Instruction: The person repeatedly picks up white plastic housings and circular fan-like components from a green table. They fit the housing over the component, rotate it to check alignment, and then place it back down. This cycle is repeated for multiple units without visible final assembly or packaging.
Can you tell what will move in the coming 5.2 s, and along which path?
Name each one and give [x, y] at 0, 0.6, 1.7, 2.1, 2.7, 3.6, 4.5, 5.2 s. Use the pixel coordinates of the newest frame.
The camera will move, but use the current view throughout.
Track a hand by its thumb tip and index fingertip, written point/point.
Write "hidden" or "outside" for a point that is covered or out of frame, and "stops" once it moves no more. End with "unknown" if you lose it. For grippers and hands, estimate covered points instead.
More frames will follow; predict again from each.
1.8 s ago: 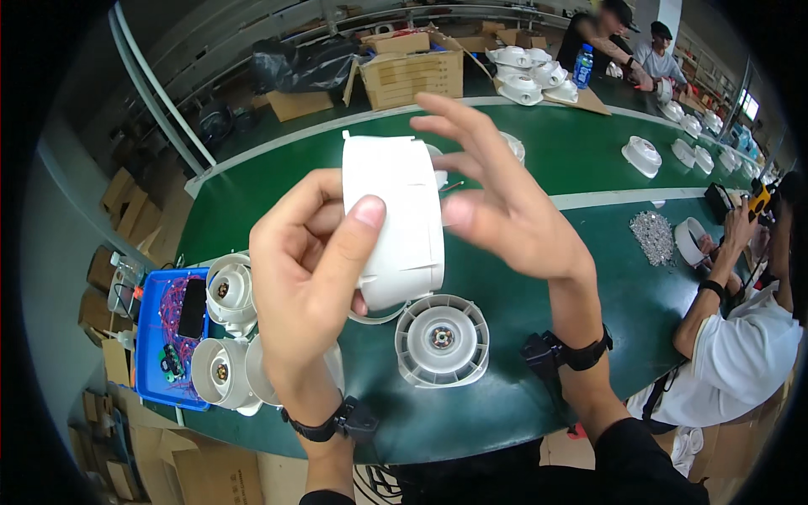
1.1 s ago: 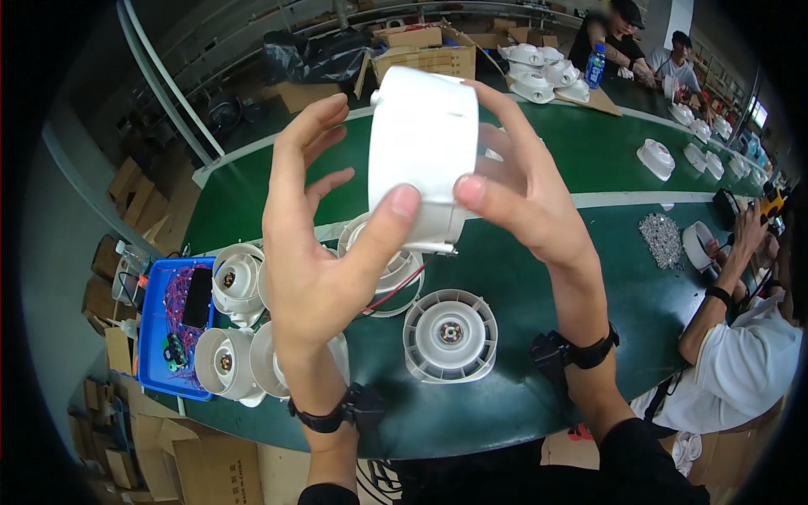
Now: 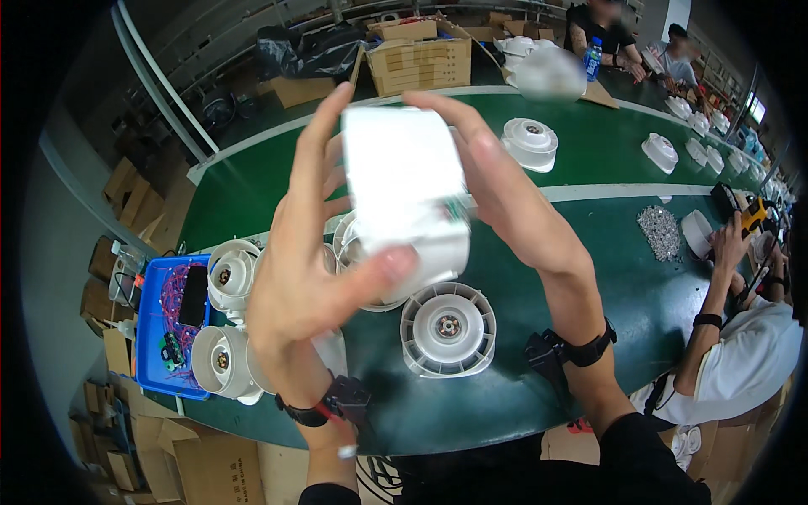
white ring housing with wire: [404, 196] [363, 192] [401, 184] [356, 163] [348, 164] [376, 140] [465, 164] [374, 170]
left hand: [406, 247]/[342, 95] [299, 140]/[325, 112] [379, 194]/[312, 97] [323, 153]/[275, 95] [266, 143]/[294, 97] [337, 189]/[313, 86] [347, 189]/[321, 135] [348, 183]/[332, 132]
right hand: [466, 135]/[410, 105] [392, 232]/[405, 112] [434, 151]/[409, 163] [398, 228]/[389, 135] [403, 221]/[398, 170] [431, 179]/[437, 159] [476, 177]/[479, 168] [459, 240]/[460, 232]

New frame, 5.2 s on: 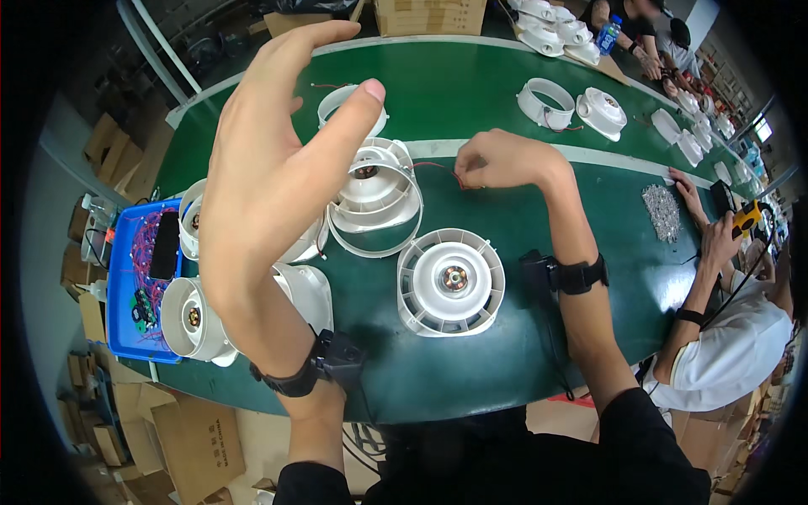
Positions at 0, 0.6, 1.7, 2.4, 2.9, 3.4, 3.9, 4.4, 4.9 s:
white round fan base with motor: [451, 283] [445, 263] [451, 104] stops
white ring housing with wire: [375, 206] [375, 206] [375, 206] [376, 181] [432, 216] [589, 88] hidden outside hidden
white round fan base with motor: [372, 184] [372, 184] [372, 184] [378, 185] [432, 248] stops
left hand: [369, 88]/[351, 34] [316, 84]/[307, 31] [262, 77]/[271, 30] [290, 89]/[293, 39] [309, 94]/[327, 45] [444, 187]/[441, 70] [498, 167]/outside [549, 132]/outside outside
right hand: [466, 184]/[466, 177] [477, 229]/[451, 214] [450, 102]/[455, 79] [372, 140]/[355, 135] [442, 170]/[407, 153] [524, 174]/[561, 27] [603, 117]/[602, 1] [450, 160]/[553, 2] [444, 166]/[558, 10]

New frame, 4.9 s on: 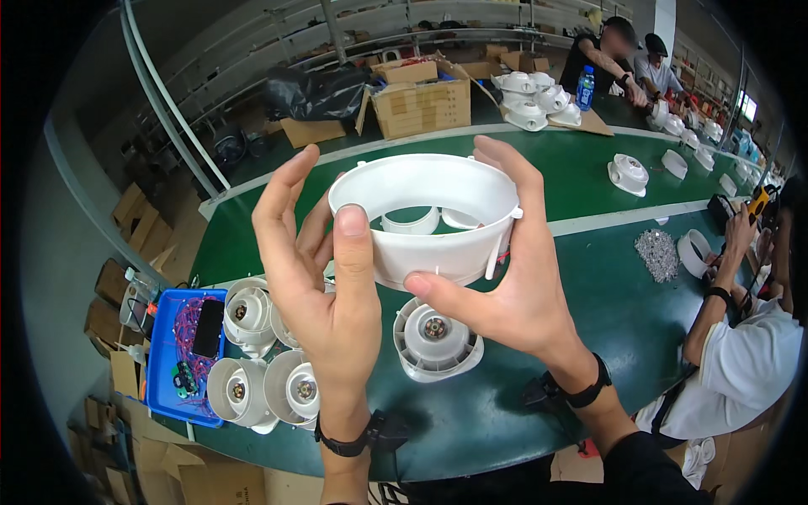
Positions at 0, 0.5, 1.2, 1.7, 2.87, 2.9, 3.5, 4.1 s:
white ring housing with wire: [427, 220] [419, 230] [434, 220] [436, 216] [442, 193] [443, 191] [433, 194] [421, 200]
left hand: [346, 205]/[298, 156] [332, 202]/[312, 166] [359, 205]/[344, 169] [386, 240]/[386, 178] [417, 269]/[402, 168] [416, 269]/[399, 166] [419, 279]/[343, 153] [417, 269]/[349, 153]
right hand: [416, 290]/[489, 141] [504, 199]/[471, 160] [458, 232]/[466, 154] [466, 233]/[467, 149] [487, 260]/[490, 167] [487, 261]/[490, 167] [481, 277]/[482, 182] [465, 269]/[475, 175]

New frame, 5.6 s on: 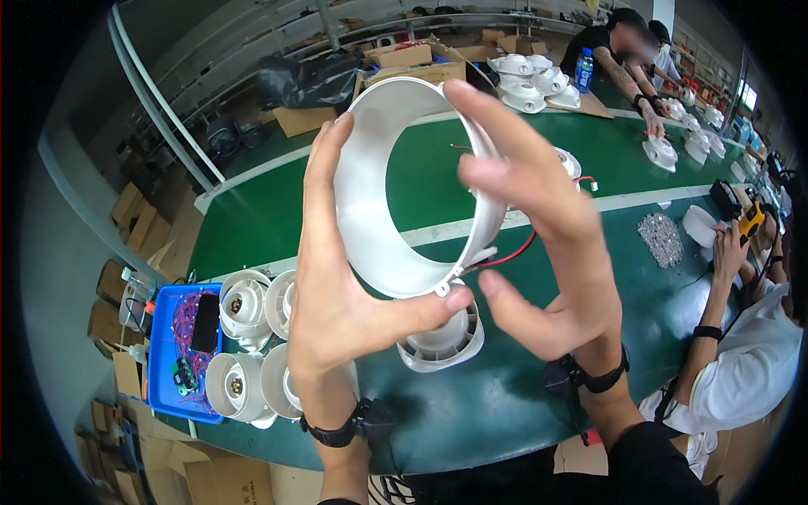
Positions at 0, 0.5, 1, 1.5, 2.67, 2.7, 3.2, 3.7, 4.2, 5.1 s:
white ring housing with wire: [417, 189] [458, 224] [429, 180] [398, 172] [401, 194] [405, 189] [399, 177] [396, 161] [437, 164] [428, 178]
left hand: [474, 296]/[344, 117] [447, 360]/[358, 129] [445, 268]/[351, 101] [390, 198]/[302, 124] [333, 184]/[293, 143] [338, 185]/[299, 142] [339, 186]/[323, 141] [450, 223]/[324, 122] [443, 231]/[319, 120] [412, 209]/[339, 132]
right hand: [471, 282]/[465, 160] [500, 250]/[471, 118] [473, 199]/[477, 123] [450, 245]/[468, 140] [449, 246]/[437, 164] [450, 244]/[438, 162] [458, 233]/[467, 141] [462, 230]/[467, 110] [478, 196]/[472, 120] [469, 201]/[474, 117]

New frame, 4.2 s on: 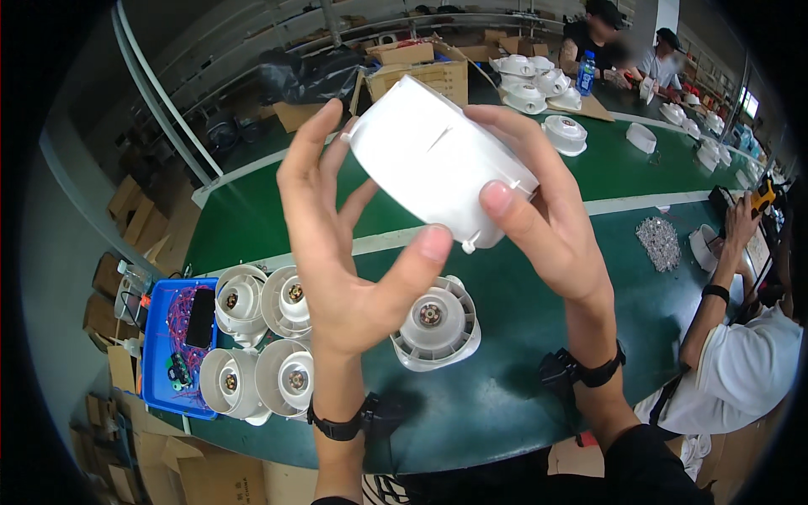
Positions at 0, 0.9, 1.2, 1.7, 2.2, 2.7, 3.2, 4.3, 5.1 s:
white ring housing with wire: [439, 162] [434, 175] [437, 173] [436, 175] [428, 189] [415, 174] [419, 190] [434, 145] [434, 145]
white round fan base with motor: [434, 322] [434, 322] [434, 322] [434, 322] [434, 322] [434, 322] [434, 322] [424, 321] [612, 157]
left hand: [444, 230]/[319, 113] [412, 207]/[339, 126] [406, 211]/[349, 129] [411, 204]/[360, 132] [403, 193]/[347, 126] [451, 227]/[339, 105] [417, 209]/[353, 121] [395, 275]/[394, 227] [454, 325]/[453, 277]
right hand: [481, 195]/[475, 118] [470, 200]/[477, 114] [472, 197]/[475, 121] [477, 184]/[488, 108] [475, 223]/[496, 90] [467, 203]/[457, 128] [455, 242]/[460, 125] [428, 284]/[429, 287] [464, 211]/[455, 207]

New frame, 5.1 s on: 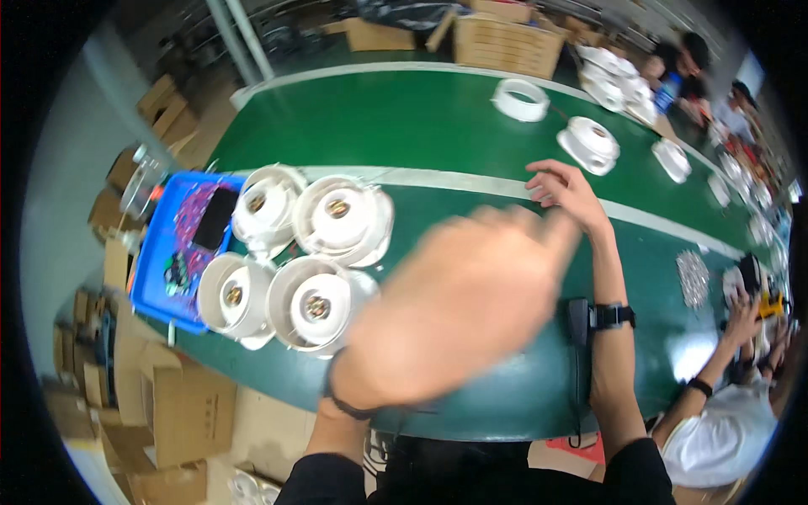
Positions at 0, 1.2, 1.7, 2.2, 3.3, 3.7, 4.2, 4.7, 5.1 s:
white ring housing with wire: [313, 303] [455, 282] [466, 268] [703, 273] [678, 218] [711, 203] [685, 177] [663, 173] [672, 163]
white round fan base with motor: [321, 307] [471, 276] hidden hidden [520, 289] stops
left hand: [535, 288]/[548, 236] [561, 481]/[585, 427] [543, 432]/[572, 344] [681, 327]/[689, 123] [709, 313]/[616, 22] [693, 286]/[660, 71] [689, 218]/[633, 78] [661, 156]/[602, 66] [672, 248]/[579, 46]
right hand: [539, 177]/[528, 170] [513, 312]/[514, 289] [567, 286]/[571, 259] [657, 349]/[661, 327] [665, 319]/[655, 274] [698, 261]/[686, 236] [679, 237]/[669, 236] [667, 232]/[653, 230] [682, 220]/[661, 215]

